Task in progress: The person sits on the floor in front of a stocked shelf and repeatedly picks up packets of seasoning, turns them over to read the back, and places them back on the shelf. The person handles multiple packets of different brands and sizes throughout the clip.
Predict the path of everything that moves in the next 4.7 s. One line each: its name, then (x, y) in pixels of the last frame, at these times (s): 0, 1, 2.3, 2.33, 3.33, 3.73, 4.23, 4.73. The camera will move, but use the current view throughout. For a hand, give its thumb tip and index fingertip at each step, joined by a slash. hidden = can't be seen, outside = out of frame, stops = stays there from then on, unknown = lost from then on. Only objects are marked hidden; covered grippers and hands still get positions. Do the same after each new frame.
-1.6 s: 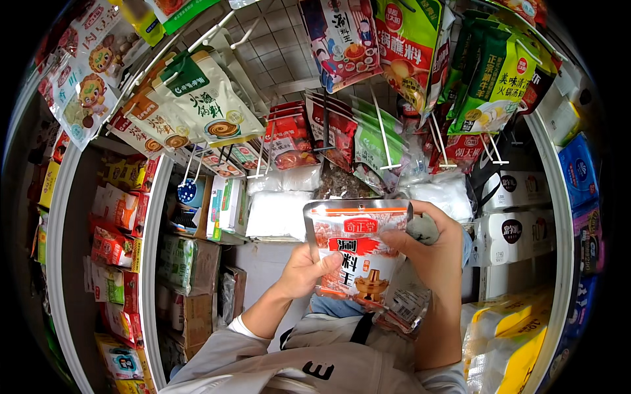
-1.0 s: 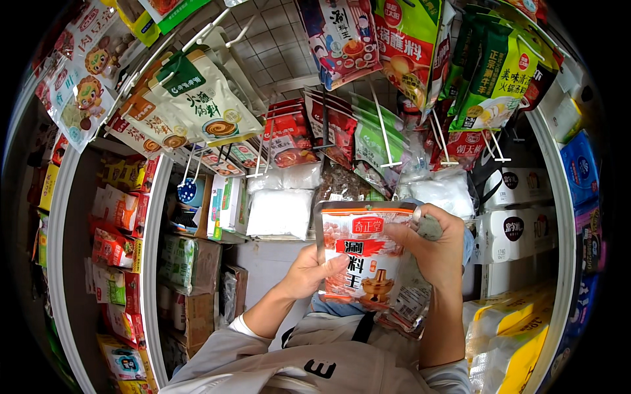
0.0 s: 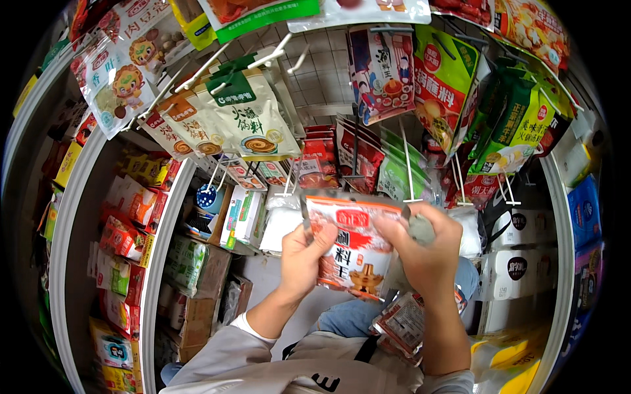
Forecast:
red and white seasoning packet: (353, 244) (315, 128) (325, 90) (326, 90) (327, 74) (325, 74) (323, 74) (325, 80)
gray-green cloth: (421, 230) (364, 79) (474, 289) (474, 289) (472, 301) (473, 302) (476, 310) (481, 325)
left hand: (329, 228)/(338, 220) (290, 114)/(288, 105) (361, 103)/(311, 59) (363, 102)/(312, 58) (359, 86)/(321, 47) (357, 87)/(327, 50) (366, 113)/(349, 72) (397, 223)/(401, 206)
right hand: (382, 219)/(392, 221) (332, 77)/(349, 79) (471, 260)/(474, 257) (472, 261)/(475, 258) (469, 273)/(471, 273) (471, 274)/(473, 272) (478, 282)/(480, 280) (476, 303)/(477, 302)

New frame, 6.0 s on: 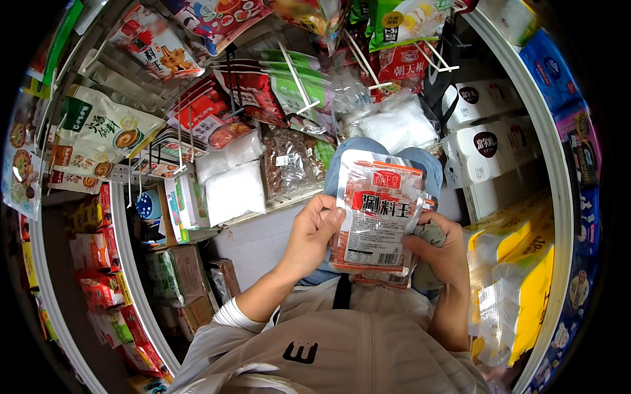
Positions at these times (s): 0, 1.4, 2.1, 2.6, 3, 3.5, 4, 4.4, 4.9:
red and white seasoning packet: (377, 217) (341, 204) (315, 197) (155, 136) (128, 102) (143, 93) (116, 83) (130, 73) (143, 44)
red and white seasoning packet: hidden (411, 215) (411, 215) (362, 253) (367, 253) (368, 250) (373, 248) (375, 247) (384, 241)
gray-green cloth: (429, 246) hidden (385, 218) (392, 206) (397, 209) (404, 209) (417, 213) (421, 214) (438, 226)
left hand: (340, 212)/(342, 212) (338, 203)/(328, 177) (291, 189)/(289, 169) (146, 140)/(142, 124) (110, 105)/(116, 93) (120, 88)/(128, 82) (157, 106)/(90, 117) (200, 67)/(129, 45) (199, 33)/(141, 19)
right hand: (406, 242)/(412, 233) (366, 209)/(353, 211) (351, 214)/(353, 209) (356, 204)/(354, 198) (364, 203)/(363, 200) (371, 198)/(372, 197) (391, 194)/(394, 196) (397, 196)/(397, 194) (426, 201)/(427, 201)

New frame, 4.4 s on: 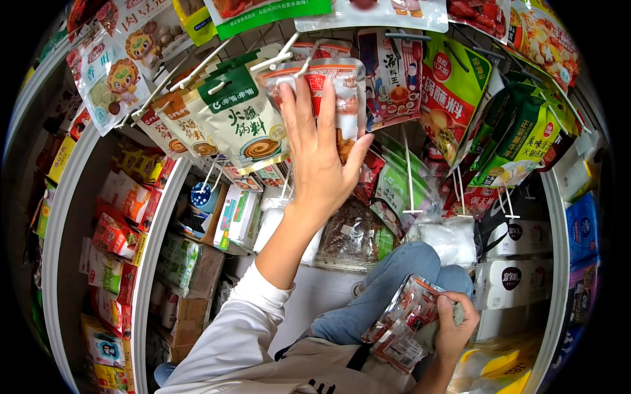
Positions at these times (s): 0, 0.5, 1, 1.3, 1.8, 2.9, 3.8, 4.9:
red and white seasoning packet: (325, 110) (328, 82) (346, 101) (346, 101) (346, 101) (346, 101) (346, 101) hidden
red and white seasoning packet: (404, 331) (408, 329) (412, 333) (413, 332) (416, 331) (405, 315) (313, 144) (319, 105)
red and white seasoning packet: hidden hidden (431, 290) (431, 290) (431, 290) hidden (408, 319) (411, 319)
gray-green cloth: (452, 317) (456, 331) (447, 351) (444, 354) (445, 358) (430, 341) (436, 318) (453, 334)
left hand: (362, 137)/(331, 81) (364, 101)/(332, 55) (391, 289)/(397, 279) (389, 327)/(395, 316) (386, 334)/(394, 316) (382, 302)/(391, 292) (287, 136)/(298, 132) (327, 150)/(312, 139)
right hand: (441, 299)/(441, 298) (456, 309)/(456, 310) (446, 330)/(445, 332) (440, 336)/(440, 339) (443, 337)/(444, 338) (419, 324)/(417, 312) (426, 304)/(416, 303) (457, 310)/(449, 310)

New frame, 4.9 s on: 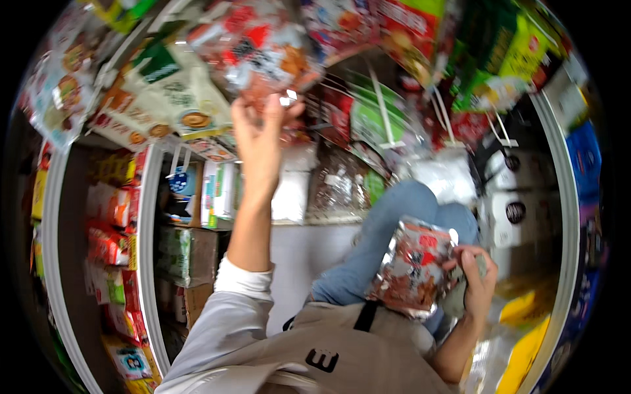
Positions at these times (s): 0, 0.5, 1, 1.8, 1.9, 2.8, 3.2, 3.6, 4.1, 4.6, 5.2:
red and white seasoning packet: (414, 268) (414, 268) (416, 270) (411, 263) (410, 260) (408, 258) (406, 257) (374, 247) (344, 250) (279, 177) (256, 80)
red and white seasoning packet: hidden hidden hidden hidden hidden hidden hidden (423, 259) (423, 259) (391, 279) (396, 280)
gray-green cloth: (463, 281) (455, 291) (455, 292) (453, 288) (453, 287) (446, 285) (445, 282) (410, 311) (358, 319) (424, 266) (431, 264)
left hand: (275, 96)/(261, 91) (379, 260)/(386, 247) (387, 266)/(394, 249) (383, 253)/(378, 250) (382, 251)/(376, 249) (378, 249)/(369, 249) (376, 248)/(366, 248) (358, 226)/(379, 227) (339, 227)/(358, 239) (253, 165)/(259, 149) (211, 50)/(225, 64)
right hand: (463, 253)/(454, 253) (445, 273)/(450, 275) (447, 275)/(452, 279) (445, 267)/(451, 273) (444, 266)/(449, 270) (435, 263)/(434, 266) (437, 259)/(435, 265) (393, 294)/(395, 283) (349, 300)/(348, 288) (390, 250)/(396, 243) (405, 246)/(407, 243)

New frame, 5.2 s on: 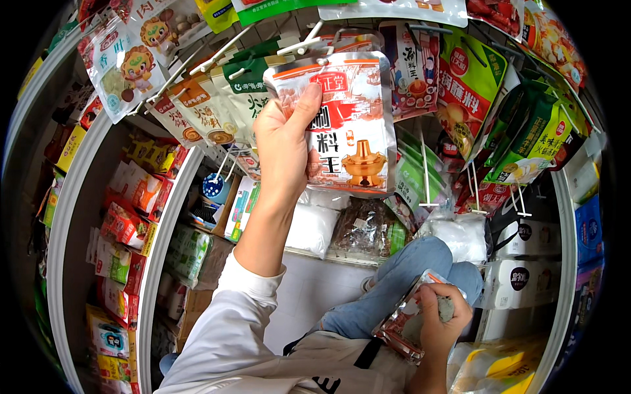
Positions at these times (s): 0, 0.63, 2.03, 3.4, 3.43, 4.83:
red and white seasoning packet: (337, 123) (343, 102) (342, 82) stops
red and white seasoning packet: (409, 320) (414, 318) (422, 315) (369, 293) (368, 292) (336, 136)
gray-green cloth: (442, 310) (455, 307) (455, 340) (363, 347) (362, 346) (415, 317)
left hand: (311, 85)/(317, 101) (325, 123)/(325, 85) (398, 303)/(403, 296) (370, 280)/(373, 290) (368, 281)/(374, 290) (307, 116)/(322, 118)
right hand: (423, 292)/(425, 290) (436, 289)/(438, 290) (449, 325)/(450, 328) (355, 337)/(372, 323) (354, 337)/(371, 323) (398, 309)/(401, 306)

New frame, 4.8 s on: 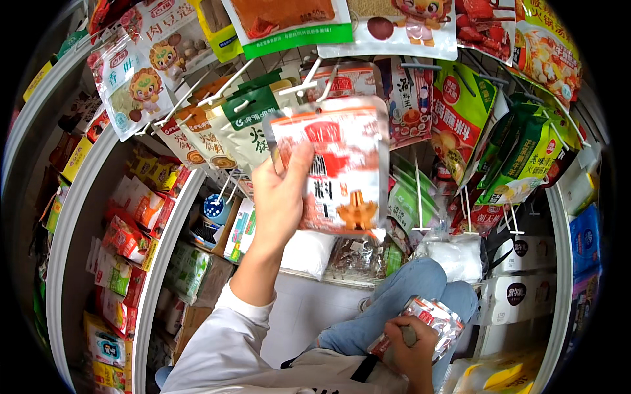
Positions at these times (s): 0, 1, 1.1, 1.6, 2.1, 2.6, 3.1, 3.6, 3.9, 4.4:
red and white seasoning packet: (333, 167) (337, 124) (337, 127) (351, 104) (349, 97) (347, 94) (343, 94) (339, 107) stops
gray-green cloth: (408, 335) (427, 334) (425, 334) (429, 334) (429, 336) (426, 336) (426, 336) (462, 356) (446, 361) (444, 358)
left hand: (306, 149)/(320, 150) (333, 154)/(317, 121) (352, 157)/(343, 117) (385, 137)/(361, 87) (368, 122)/(354, 80) (367, 117)/(361, 72) (366, 114)/(356, 69) (390, 309)/(397, 292) (388, 326)/(395, 312) (396, 312)/(394, 313)
right hand: (392, 327)/(394, 325) (411, 323)/(413, 324) (411, 323)/(412, 324) (414, 324)/(416, 324) (414, 325)/(416, 325) (411, 325)/(413, 325) (411, 325)/(412, 324) (450, 347)/(453, 350) (438, 351)/(441, 354) (435, 347)/(438, 351)

